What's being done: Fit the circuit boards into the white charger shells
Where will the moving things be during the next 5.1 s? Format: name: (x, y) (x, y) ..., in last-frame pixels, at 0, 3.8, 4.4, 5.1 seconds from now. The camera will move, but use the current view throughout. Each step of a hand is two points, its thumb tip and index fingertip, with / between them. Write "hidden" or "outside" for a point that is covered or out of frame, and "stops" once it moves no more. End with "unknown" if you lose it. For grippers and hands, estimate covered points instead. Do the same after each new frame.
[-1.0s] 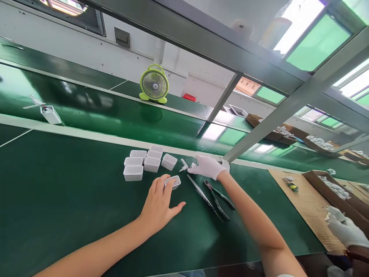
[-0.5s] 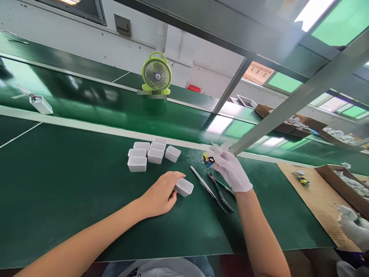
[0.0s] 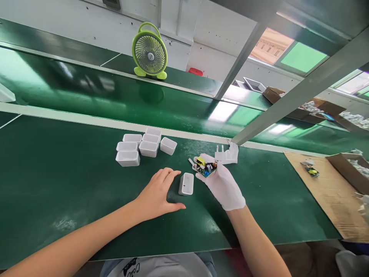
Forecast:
white charger shell: (186, 184) (176, 199) (178, 184) (175, 184)
circuit board with white plug cap: (204, 166) (193, 202) (183, 182) (179, 186)
left hand: (184, 205)/(182, 174) (178, 216)/(185, 181) (178, 200)/(183, 170) (178, 203)/(182, 178)
right hand: (215, 160)/(202, 155) (188, 221)/(194, 179) (184, 187)/(183, 177) (182, 187)/(184, 173)

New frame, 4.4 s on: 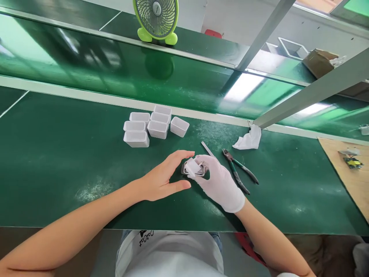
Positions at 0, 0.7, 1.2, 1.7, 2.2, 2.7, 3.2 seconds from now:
white charger shell: (189, 169) (186, 169) (186, 169) (189, 166) (190, 163) (195, 184) (193, 182)
left hand: (190, 186)/(196, 154) (189, 189)/(194, 163) (200, 183)/(188, 160) (155, 159)/(157, 140) (164, 163)/(168, 150) (193, 201)/(192, 169) (192, 200)/(190, 165)
right hand: (196, 172)/(195, 162) (193, 172)/(197, 157) (194, 173)/(191, 164) (198, 173)/(194, 173) (198, 169)/(195, 169) (203, 176)/(193, 165) (199, 174)/(192, 168)

